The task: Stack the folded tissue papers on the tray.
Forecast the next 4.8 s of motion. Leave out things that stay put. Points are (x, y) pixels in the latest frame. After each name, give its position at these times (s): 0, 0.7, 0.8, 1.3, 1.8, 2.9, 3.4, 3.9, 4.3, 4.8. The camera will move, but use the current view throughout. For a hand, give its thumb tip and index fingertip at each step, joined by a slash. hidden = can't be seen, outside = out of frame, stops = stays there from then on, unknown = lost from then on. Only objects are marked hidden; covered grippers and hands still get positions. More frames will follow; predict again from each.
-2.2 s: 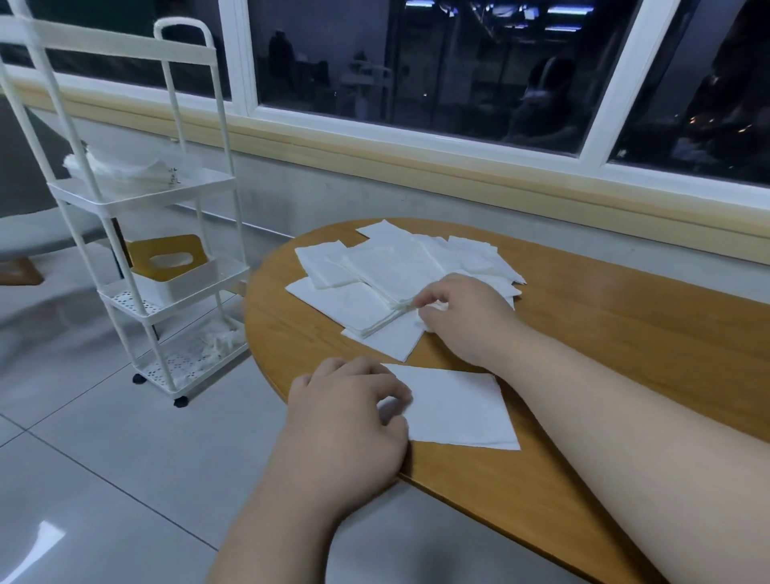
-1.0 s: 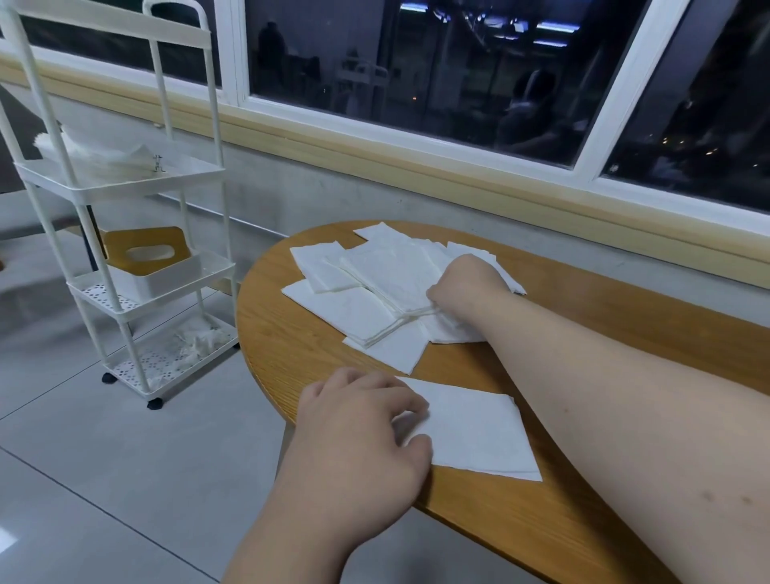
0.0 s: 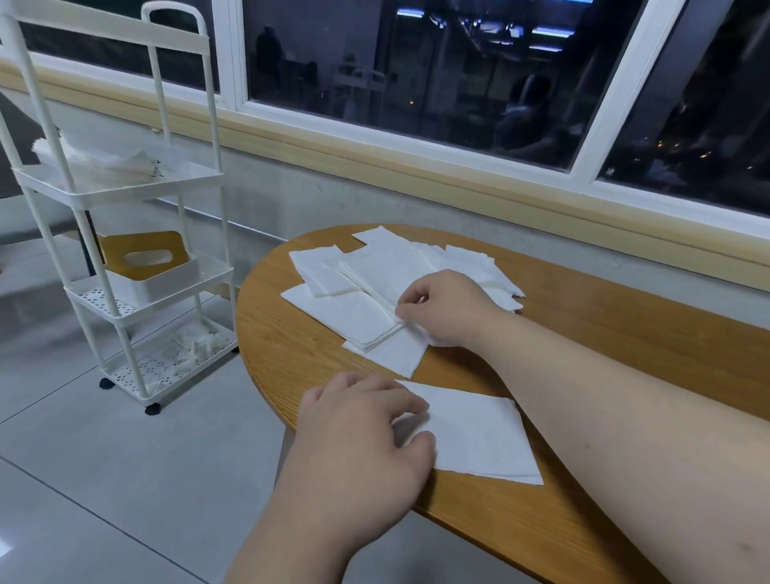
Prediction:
folded white tissue: (387, 272) (391, 286) (399, 282) (527, 424) (526, 419) (497, 457) (496, 460) (459, 441) stops
left hand: (435, 418)/(439, 394) (434, 413)/(440, 390) (439, 415)/(444, 392) (439, 422)/(442, 447) (460, 421)/(469, 397) (441, 424)/(461, 424) (455, 449)/(470, 456) (414, 425)/(432, 426) (398, 416)/(417, 408) (398, 413)/(417, 402)
right hand: (401, 304)/(398, 310) (429, 277)/(420, 285) (444, 275)/(436, 285) (597, 396)/(590, 395) (602, 407)/(578, 401) (572, 442)/(537, 436) (567, 448)/(528, 442) (493, 390)/(469, 390) (402, 313)/(404, 297) (425, 295)/(417, 306)

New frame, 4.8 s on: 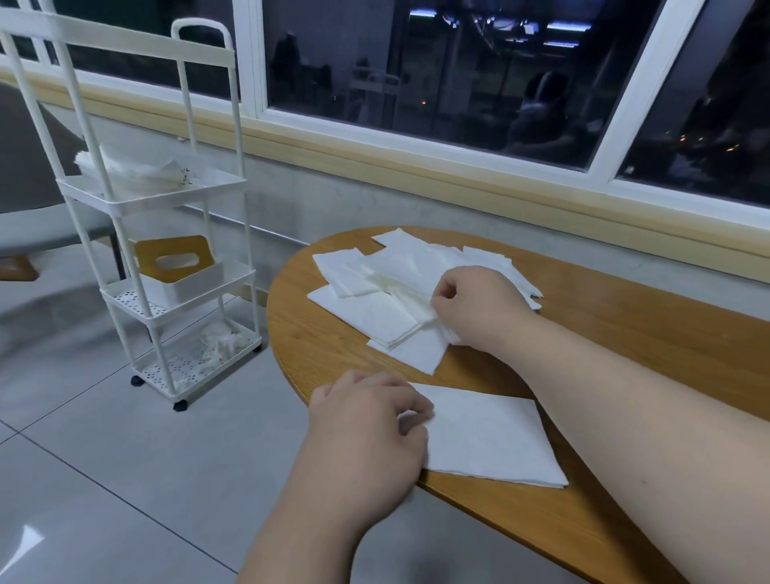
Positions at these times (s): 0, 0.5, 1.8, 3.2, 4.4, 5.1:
folded white tissue: (407, 277) (521, 394) (500, 415) (552, 471) (525, 458) (575, 476)
folded white tissue: hidden (573, 433) hidden (664, 411) (664, 411) (602, 389)
left hand: (423, 406)/(441, 397) (479, 429)/(484, 441) (456, 394)/(469, 390) (488, 424)/(527, 418) (468, 430)/(474, 421) (522, 467)/(540, 377)
right hand: (445, 295)/(438, 306) (590, 379)/(590, 388) (575, 492)/(537, 440) (636, 419)/(570, 373) (560, 443)/(544, 442) (611, 400)/(592, 405)

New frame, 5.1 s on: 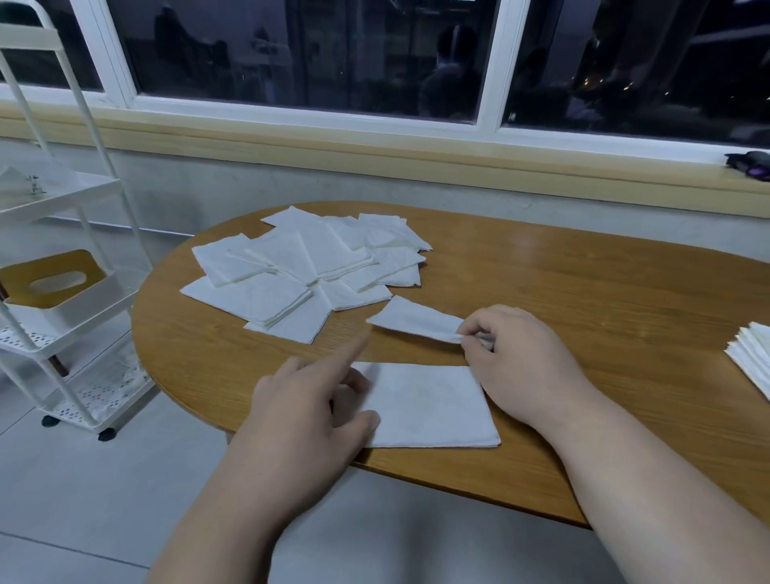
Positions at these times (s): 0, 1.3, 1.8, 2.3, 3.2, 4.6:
folded white tissue: (423, 321) (413, 398) (346, 386) stops
folded white tissue: hidden hidden hidden (220, 256) (212, 257) (489, 366)
left hand: (378, 407)/(379, 323) (359, 398)/(357, 412) (353, 399)/(355, 383) (286, 385)/(291, 368) (276, 385)/(280, 362) (396, 420)/(397, 400)
right hand: (467, 330)/(452, 338) (436, 383)/(427, 376) (452, 351)/(440, 360) (292, 295)/(285, 294) (248, 262)/(244, 280) (542, 340)/(503, 344)

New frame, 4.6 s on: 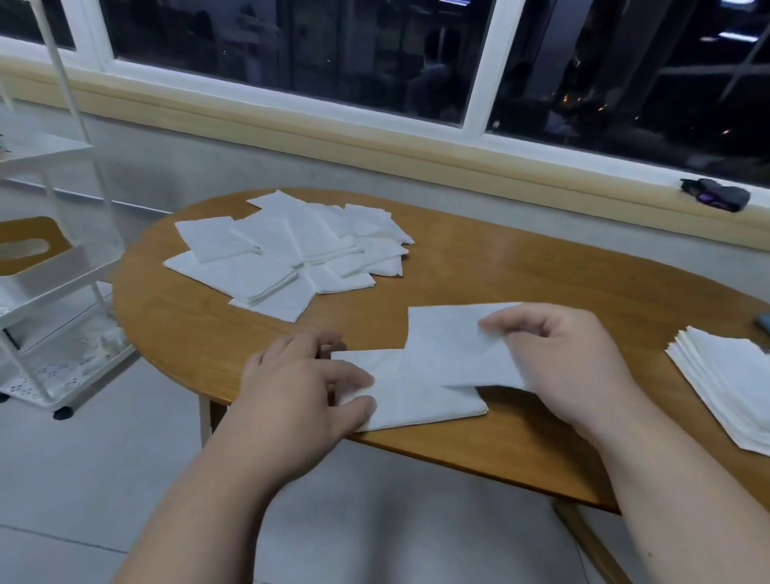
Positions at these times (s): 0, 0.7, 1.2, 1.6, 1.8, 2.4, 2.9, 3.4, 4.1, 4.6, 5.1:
small stack of folded white tissues: (403, 394) (403, 394) (412, 387) (464, 428) (502, 459) (699, 527) outside (740, 371) (728, 369) stops
folded white tissue: (467, 346) (404, 379) (414, 384) hidden hidden hidden hidden hidden hidden hidden hidden
left hand: (378, 394)/(379, 377) (357, 374)/(375, 367) (382, 383)/(387, 372) (465, 436)/(454, 431) (496, 468)/(493, 453) (678, 517)/(676, 474) outside (745, 364)/(750, 344) (585, 404)/(584, 392) (379, 331)/(374, 321) (341, 309)/(343, 300)
right hand: (512, 328)/(479, 329) (451, 355)/(421, 356) (450, 369)/(415, 349) (496, 442)/(493, 436) (553, 492)/(526, 448) (726, 521)/(717, 494) outside outside/(765, 351) (635, 360)/(611, 349) (386, 314)/(373, 308) (349, 267)/(341, 269)

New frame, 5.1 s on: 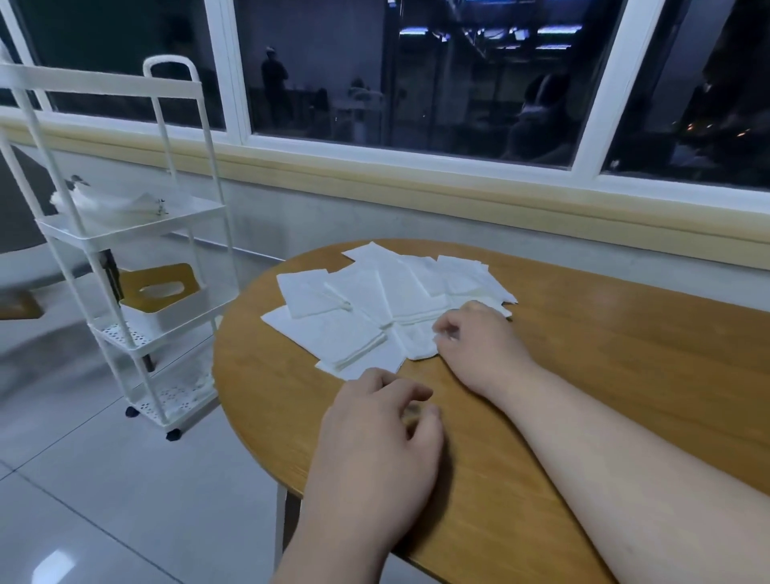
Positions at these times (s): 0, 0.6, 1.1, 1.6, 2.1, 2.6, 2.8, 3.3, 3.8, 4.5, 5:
loose pile of white tissues: (385, 303) (413, 322) (527, 371) (545, 374) (559, 386) stops
folded white tissue: hidden hidden hidden hidden (500, 437) (500, 437) (500, 437) (500, 437) (486, 438) (498, 443) (665, 459)
left hand: (436, 394)/(437, 381) (456, 406)/(452, 388) (583, 497)/(581, 481) (589, 496)/(585, 473) (520, 482)/(541, 461) (519, 477)/(518, 485) (510, 478)/(507, 495) (499, 469)/(494, 485) (505, 471)/(499, 478) (483, 431)/(489, 401) (594, 453)/(612, 477)
right hand: (442, 331)/(433, 331) (495, 355)/(480, 365) (696, 441)/(665, 438) (638, 455)/(626, 450) (585, 566)/(565, 528) (570, 559)/(563, 515) (577, 566)/(563, 533) (530, 466)/(510, 452) (510, 475)/(508, 481) (542, 433)/(539, 447) outside

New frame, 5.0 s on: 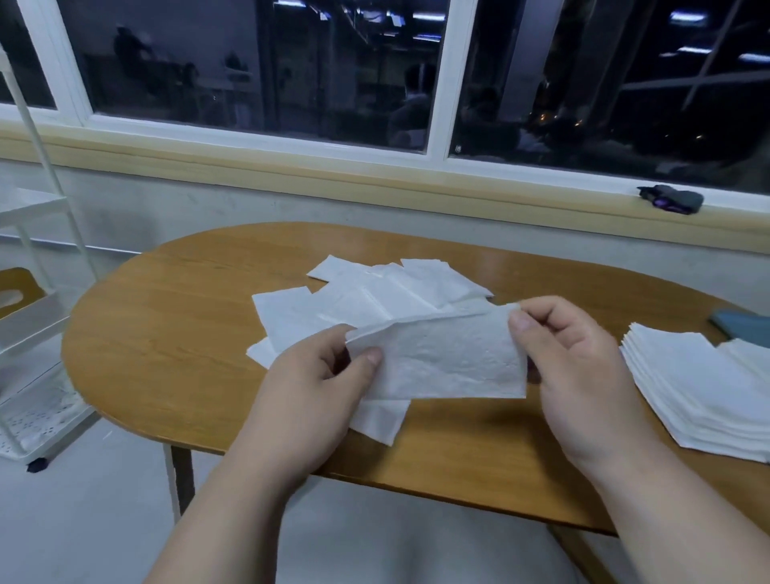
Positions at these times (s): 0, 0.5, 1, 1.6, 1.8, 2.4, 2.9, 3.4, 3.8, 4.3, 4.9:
folded white tissue: (442, 354) (510, 447) (487, 462) (487, 462) (487, 462) (487, 462) (487, 462) (511, 465) (503, 436) (536, 444) (536, 444)
folded white tissue: hidden (314, 367) (314, 367) (314, 367) (315, 369) (401, 306) (552, 402) (558, 415) (588, 436) (607, 449) (643, 473)
left hand: (369, 347)/(380, 360) (488, 436)/(482, 380) (473, 474)/(470, 479) (424, 484)/(424, 490) (423, 482)/(426, 488) (439, 482)/(440, 487) (466, 484)/(470, 488) (529, 498)/(525, 505) (505, 466)/(497, 477) (638, 582)/(608, 517) (658, 520)/(669, 514)
right hand: (509, 316)/(496, 321) (576, 439)/(580, 376) (548, 433)/(536, 411) (339, 400)/(334, 396) (339, 391)/(339, 400) (473, 249)/(463, 257) (646, 362)/(636, 353) (611, 454)/(582, 438) (667, 487)/(611, 462) (686, 529)/(638, 490) (747, 523)/(753, 528)

